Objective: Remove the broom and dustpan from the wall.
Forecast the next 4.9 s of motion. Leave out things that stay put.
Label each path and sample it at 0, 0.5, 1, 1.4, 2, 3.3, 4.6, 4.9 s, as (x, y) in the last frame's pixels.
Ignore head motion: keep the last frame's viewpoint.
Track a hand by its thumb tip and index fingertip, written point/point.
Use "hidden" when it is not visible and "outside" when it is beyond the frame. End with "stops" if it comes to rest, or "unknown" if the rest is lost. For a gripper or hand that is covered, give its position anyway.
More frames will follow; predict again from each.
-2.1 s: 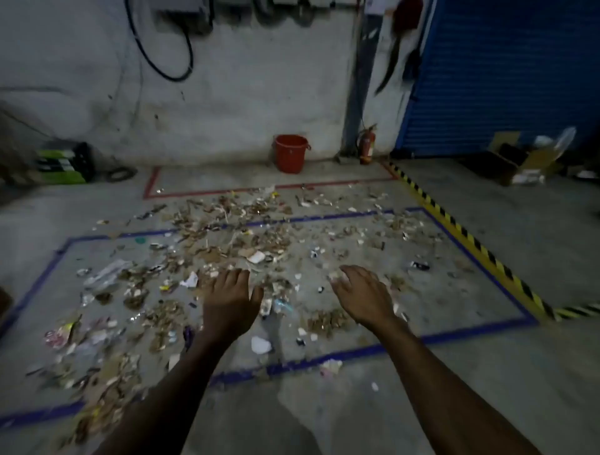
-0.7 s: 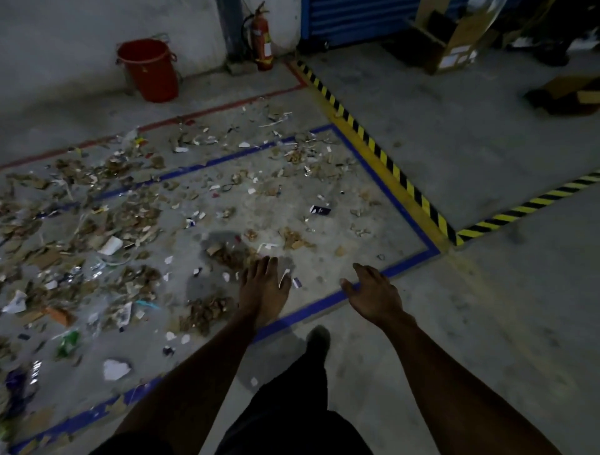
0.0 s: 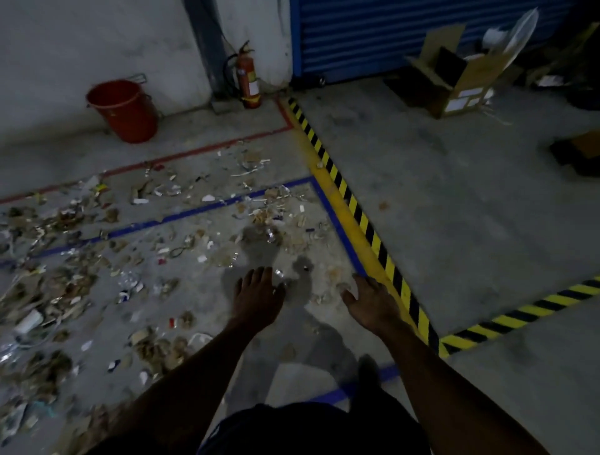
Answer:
left hand: (283, 284)/(269, 268) (354, 193)/(340, 186) (341, 95)/(328, 93) (315, 30)/(302, 28) outside outside outside outside
right hand: (342, 288)/(355, 272) (394, 187)/(398, 181) (369, 90)/(368, 87) (334, 25)/(333, 23) outside outside outside outside

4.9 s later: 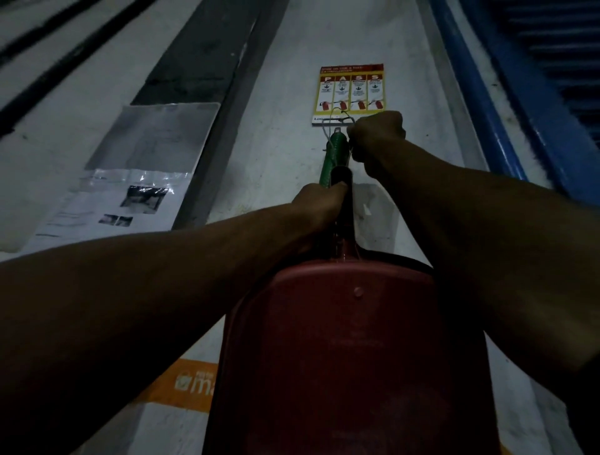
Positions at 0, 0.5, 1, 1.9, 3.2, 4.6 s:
red plastic dustpan: (352, 352) (325, 412) hidden hidden hidden hidden
grass broom with green handle: (333, 159) (312, 186) (262, 336) hidden hidden hidden
left hand: (346, 176)/(331, 196) (318, 210)/(314, 242) (260, 401)/(280, 436) unknown
right hand: (352, 124)/(359, 119) (330, 149)/(334, 150) (293, 270)/(292, 276) unknown

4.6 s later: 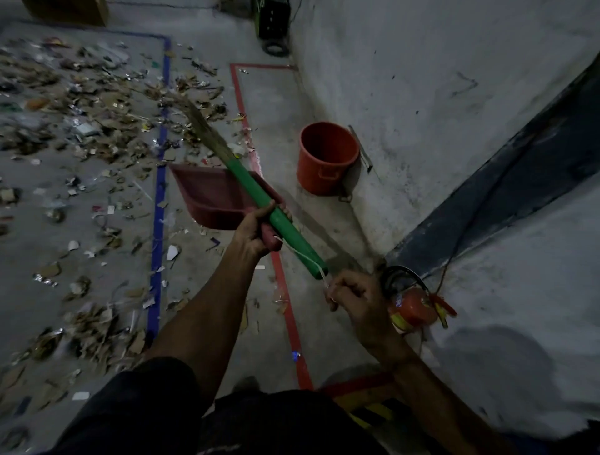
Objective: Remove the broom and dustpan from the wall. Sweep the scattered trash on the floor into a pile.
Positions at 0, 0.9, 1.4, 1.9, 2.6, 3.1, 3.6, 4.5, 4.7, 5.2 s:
red plastic dustpan: (220, 197) (232, 177) (239, 217) (259, 239) (211, 204) (159, 199) (137, 184) (244, 212) (286, 211) (302, 226)
grass broom with green handle: (251, 186) (259, 162) (324, 142) (381, 128) (267, 197) (213, 208) (188, 177) (308, 191) (329, 201) (339, 203)
left hand: (278, 204)/(283, 207) (289, 221)/(297, 218) (266, 261)/(257, 272) (278, 280)/(267, 293) (250, 228)/(264, 235) (227, 224)/(237, 226) (229, 217)/(231, 218) (254, 238)/(274, 257) (292, 241)/(302, 261) (318, 275)/(306, 278)
right hand: (331, 285)/(330, 302) (282, 267)/(292, 281) (314, 229)/(318, 239) (331, 214)/(338, 221) (290, 277)/(292, 285) (272, 307)/(276, 313) (279, 299)/(278, 265) (310, 234)/(315, 253) (326, 218)/(326, 247) (332, 251)/(337, 252)

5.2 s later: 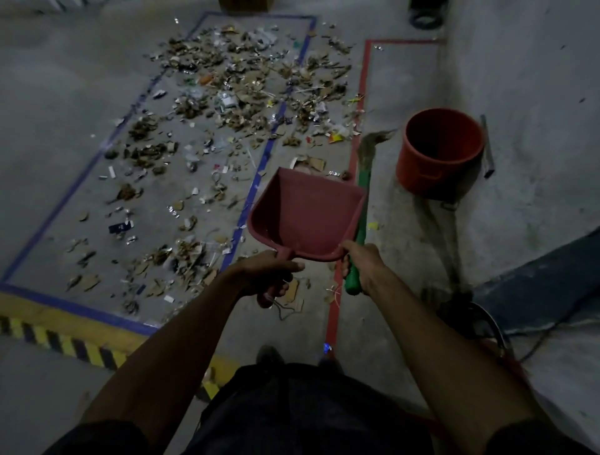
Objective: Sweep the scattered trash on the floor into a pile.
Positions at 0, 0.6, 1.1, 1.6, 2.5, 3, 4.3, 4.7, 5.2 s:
red plastic dustpan: (307, 216) (308, 223) (292, 247) (226, 309) (181, 380) (213, 393) (250, 382) (242, 407) outside
grass broom with green handle: (363, 202) (366, 207) (347, 223) (284, 252) (246, 313) (266, 345) (300, 280) (272, 295) (248, 391)
left hand: (303, 270)/(296, 269) (268, 283)/(280, 248) (261, 308)/(259, 280) (224, 353)/(212, 344) (198, 427)/(191, 427) (239, 432)/(228, 419) (280, 420)/(273, 427) (276, 437)/(280, 441) outside
right hand: (340, 252)/(342, 255) (335, 254)/(335, 259) (321, 271)/(327, 277) (321, 316)/(333, 311) (301, 353)/(287, 324) (316, 351)/(300, 335) (338, 300)/(335, 298) (318, 333)/(307, 312) (305, 382)/(289, 378)

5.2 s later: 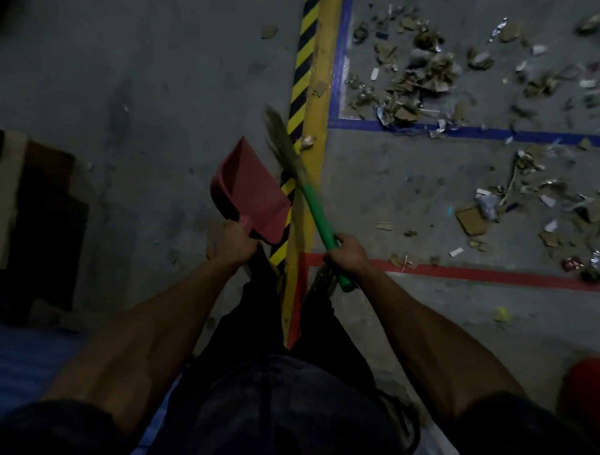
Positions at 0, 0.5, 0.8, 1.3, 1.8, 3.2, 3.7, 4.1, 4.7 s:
red plastic dustpan: (250, 192) (224, 170) (198, 162) (172, 167) (136, 176) (180, 82) (192, 15) outside outside
grass broom with green handle: (309, 195) (332, 166) (256, 196) (310, 142) (184, 183) (314, 64) (247, 4) outside outside
bunch of cardboard and paper scraps: (414, 80) (414, 80) (414, 80) (414, 80) (414, 80) (405, 73) (410, 48) stops
left hand: (258, 239)/(247, 240) (236, 219)/(227, 221) (210, 208)/(186, 198) (187, 199)/(183, 202) (162, 206)/(135, 210) (181, 117)/(178, 135) (195, 42)/(191, 67) outside/(213, 1) (194, 6)/(178, 7)
right hand: (326, 257)/(327, 238) (340, 230)/(352, 205) (291, 257)/(288, 238) (309, 209)/(329, 191) (226, 229)/(227, 208) (297, 119)/(307, 114) (259, 62)/(268, 51) (313, 4)/(316, 3) (259, 46)/(276, 38)

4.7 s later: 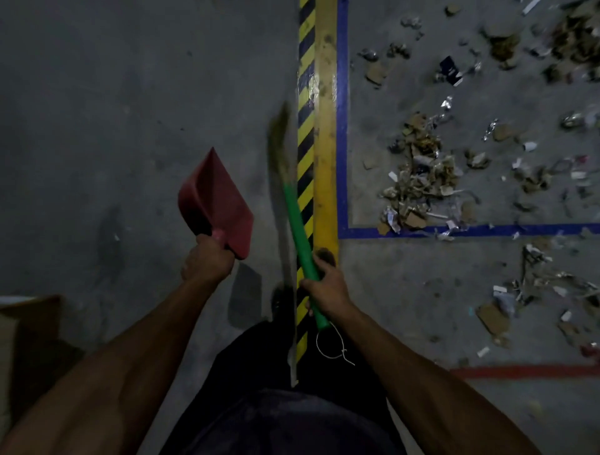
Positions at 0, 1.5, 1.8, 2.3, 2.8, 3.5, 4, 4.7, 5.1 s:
red plastic dustpan: (216, 205) (370, 161) (388, 154) (384, 177) (403, 186) (415, 185) (422, 178) (511, 146) (552, 114)
grass broom with green handle: (294, 211) (491, 180) (537, 174) (431, 238) (505, 229) (492, 254) (563, 232) (521, 252) outside
bunch of cardboard and paper scraps: (422, 178) (483, 165) (542, 167) (558, 183) (576, 185) (570, 179) outside outside outside
left hand: (225, 251)/(205, 245) (348, 209)/(348, 215) (368, 201)/(361, 205) (371, 224)/(357, 222) (388, 230)/(372, 237) (397, 228)/(384, 233) (396, 219)/(385, 223) (475, 183)/(463, 185) (523, 132)/(500, 132)
right hand: (303, 283)/(313, 255) (474, 223)/(472, 225) (497, 213)/(500, 211) (428, 311)/(430, 293) (475, 283)/(483, 272) (479, 320)/(478, 311) (536, 279)/(537, 276) (491, 329)/(493, 314) (563, 261)/(572, 266)

